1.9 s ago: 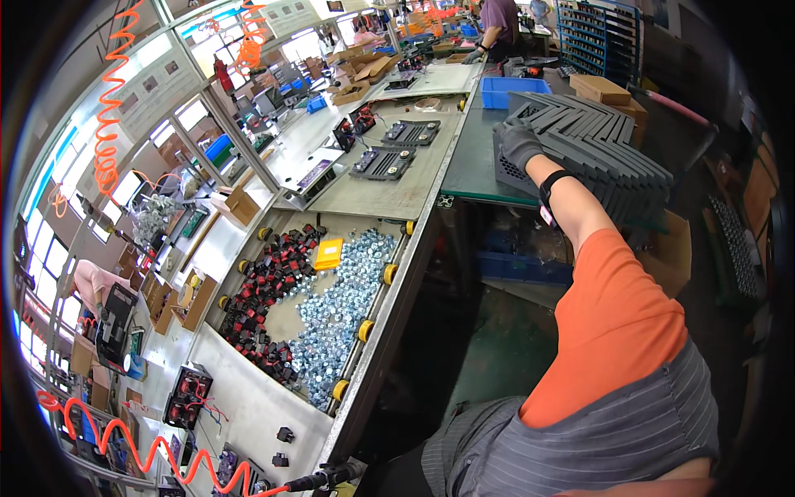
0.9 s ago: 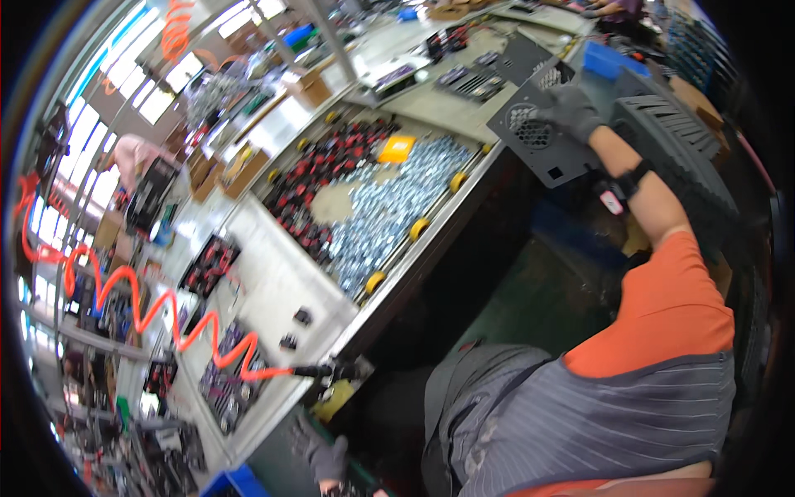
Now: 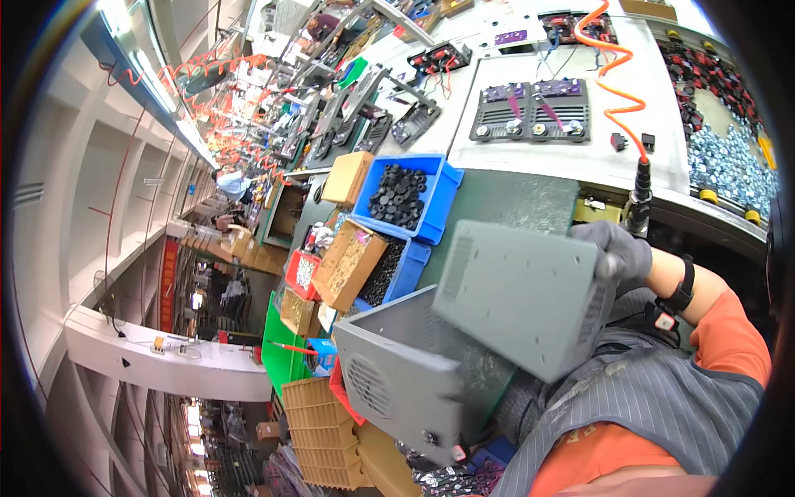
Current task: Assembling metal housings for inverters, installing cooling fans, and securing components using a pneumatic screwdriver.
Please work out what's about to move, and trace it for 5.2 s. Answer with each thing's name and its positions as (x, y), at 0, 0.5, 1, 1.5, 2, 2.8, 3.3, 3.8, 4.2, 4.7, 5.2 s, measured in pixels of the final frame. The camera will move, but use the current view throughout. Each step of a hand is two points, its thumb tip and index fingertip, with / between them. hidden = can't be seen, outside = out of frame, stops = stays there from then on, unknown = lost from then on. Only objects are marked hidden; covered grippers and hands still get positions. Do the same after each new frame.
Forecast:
gray vented metal housing: (522, 298) (517, 246) (511, 249) (504, 248) stops
gray vented metal housing: (407, 370) (495, 322) stops
black round rubber foot: hidden hidden hidden hidden hidden hidden hidden hidden (488, 273) (485, 276) (470, 303)
left hand: (387, 370)/(393, 346) (500, 360)/(503, 331) (509, 372)/(506, 327) (449, 331)/(463, 309) (447, 330)/(466, 307) (446, 328)/(465, 306) (446, 328)/(465, 306) (460, 327)/(431, 301) (498, 313)/(467, 269) (496, 293)/(485, 263) (478, 310)/(472, 293)
right hand: (604, 284)/(582, 274) (552, 216)/(557, 205) (518, 231)/(528, 201) (418, 221)/(396, 201) (441, 220)/(430, 192) (446, 210)/(434, 212) (415, 205)/(407, 202) (490, 310)/(470, 308) (526, 293)/(479, 255) (526, 262)/(506, 242) (525, 251)/(509, 242)

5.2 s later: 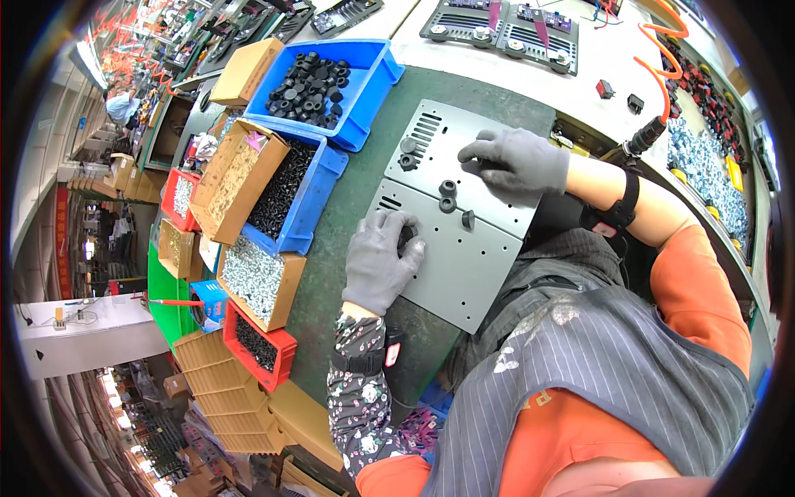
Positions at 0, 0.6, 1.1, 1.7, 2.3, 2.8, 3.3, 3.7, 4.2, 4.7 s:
pneumatic screwdriver: (638, 143) (638, 143) (638, 143) (638, 143) (630, 150) (622, 152) (644, 129) (634, 111) (505, 176) (526, 175)
black round rubber foot: hidden hidden (355, 135) (450, 244) stops
handful of silver screws: hidden hidden hidden hidden hidden (247, 295) (243, 309) (344, 312) (426, 319) (437, 322)
left hand: (415, 241)/(406, 218) (343, 261)/(345, 247) (343, 259)/(347, 245) (332, 262)/(332, 247) (272, 265)/(260, 260) (235, 274)/(239, 270) (229, 296)/(226, 285) (323, 295)/(327, 274) (411, 300)/(421, 271) (424, 302)/(441, 273)
right hand: (485, 173)/(464, 159) (395, 130)/(377, 129) (359, 147)/(348, 140) (493, 262)/(464, 249) (624, 189)/(621, 183) (611, 176)/(602, 148) (632, 157)/(628, 139) (660, 173)/(611, 145) (446, 291)/(417, 211) (502, 257)/(462, 184)

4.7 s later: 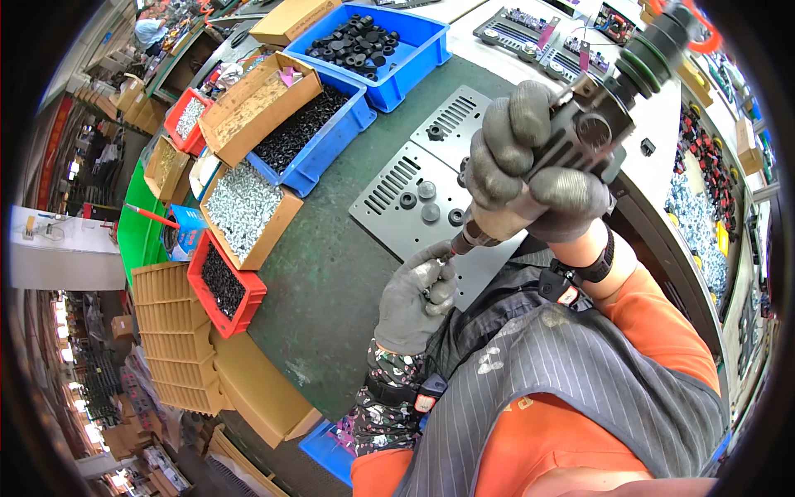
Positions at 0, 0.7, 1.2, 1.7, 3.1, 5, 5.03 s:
pneumatic screwdriver: (571, 143) (458, 91) (285, 123) (306, 136) (574, 123) (369, 57) (367, 59)
black round rubber foot: (407, 200) (359, 203) (369, 216) (380, 203) (367, 211) stops
handful of silver screws: (434, 288) hidden hidden hidden (432, 267) (375, 216) (377, 218)
left hand: (426, 263)/(448, 239) (367, 208)/(355, 196) (380, 217)/(369, 207) (385, 210)/(377, 202) (404, 218)/(426, 267) (370, 182)/(379, 177) (369, 189)/(380, 182)
right hand: (556, 189)/(529, 124) (432, 96)/(426, 67) (300, 165)/(299, 139) (317, 151)/(311, 140) (524, 184)/(478, 117) (368, 121)/(370, 107) (368, 119)/(369, 106)

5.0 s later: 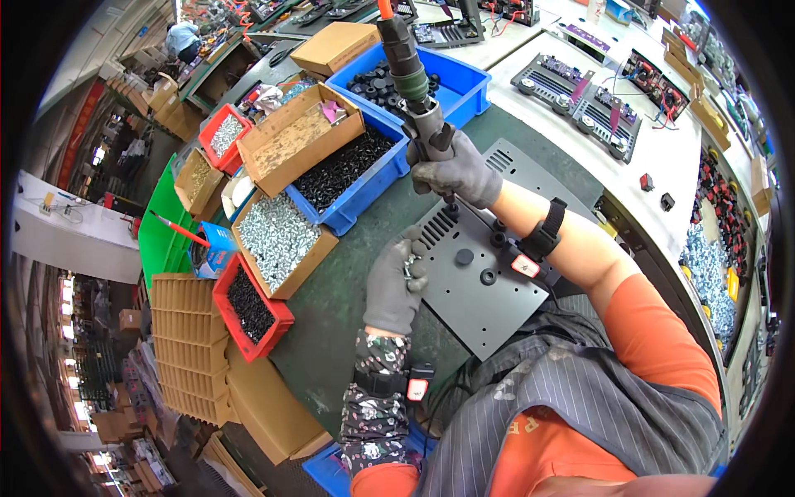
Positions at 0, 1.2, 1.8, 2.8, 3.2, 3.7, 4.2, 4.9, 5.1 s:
pneumatic screwdriver: (426, 124) (568, 105) (474, 95) (512, 105) (507, 161) (620, 226) (644, 146) (551, 66) (511, 70)
black round rubber foot: (499, 226) (499, 226) (499, 226) hidden hidden hidden (506, 224) (506, 156) (501, 152)
left hand: (406, 236)/(415, 230) (460, 207)/(445, 192) (465, 200)/(456, 191) (429, 228)/(456, 239) (438, 210)/(462, 219) (457, 225)/(481, 247) (502, 226)/(489, 222) (505, 159)/(495, 152) (504, 160)/(492, 152)
right hand: (413, 172)/(414, 158) (547, 122)/(524, 99) (447, 127)/(446, 111) (499, 109)/(475, 103) (524, 139)/(485, 109) (570, 253)/(559, 193) (635, 149)/(605, 118) (522, 80)/(526, 70) (490, 91)/(492, 78)

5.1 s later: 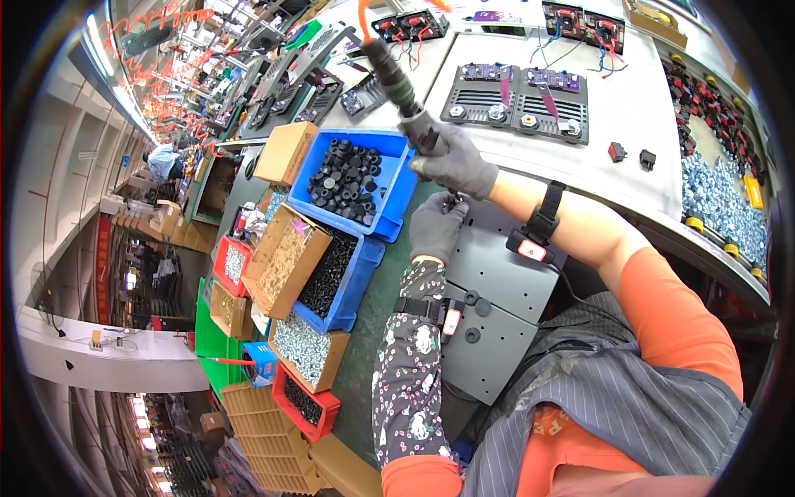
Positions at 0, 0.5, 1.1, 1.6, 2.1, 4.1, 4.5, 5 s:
pneumatic screwdriver: (419, 128) (408, 141) (487, 194) (553, 275) (576, 209) hidden (562, 246) (539, 273)
handful of silver screws: hidden (392, 261) (447, 333) (475, 352) hidden hidden (471, 347) (478, 357)
left hand: (463, 205)/(452, 200) (389, 241)/(397, 224) (435, 313)/(446, 295) (465, 325)/(481, 310) (493, 308)/(489, 295) (456, 281)/(463, 275) (465, 324)/(472, 304) (464, 329)/(476, 314)
right hand: (407, 164)/(407, 144) (406, 176)/(404, 165) (461, 245)/(424, 210) (525, 330)/(482, 272) (568, 241)/(524, 209) unknown

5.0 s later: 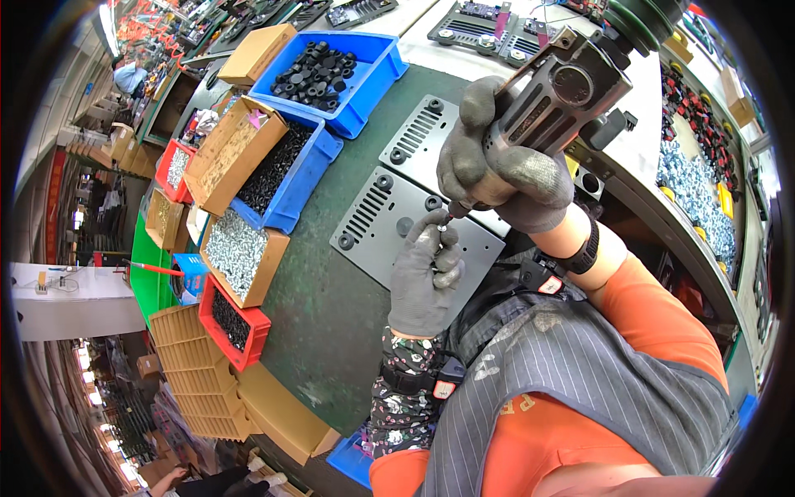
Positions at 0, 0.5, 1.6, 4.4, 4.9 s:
pneumatic screwdriver: (547, 112) (579, 103) (518, 128) hidden hidden
left hand: (425, 229)/(439, 215) (436, 229)/(425, 216) (522, 214)/(498, 216) (436, 214)/(456, 215) (440, 219)/(454, 228)
right hand: (506, 165)/(469, 105) (579, 106)/(528, 82) (502, 183)/(482, 167) unknown

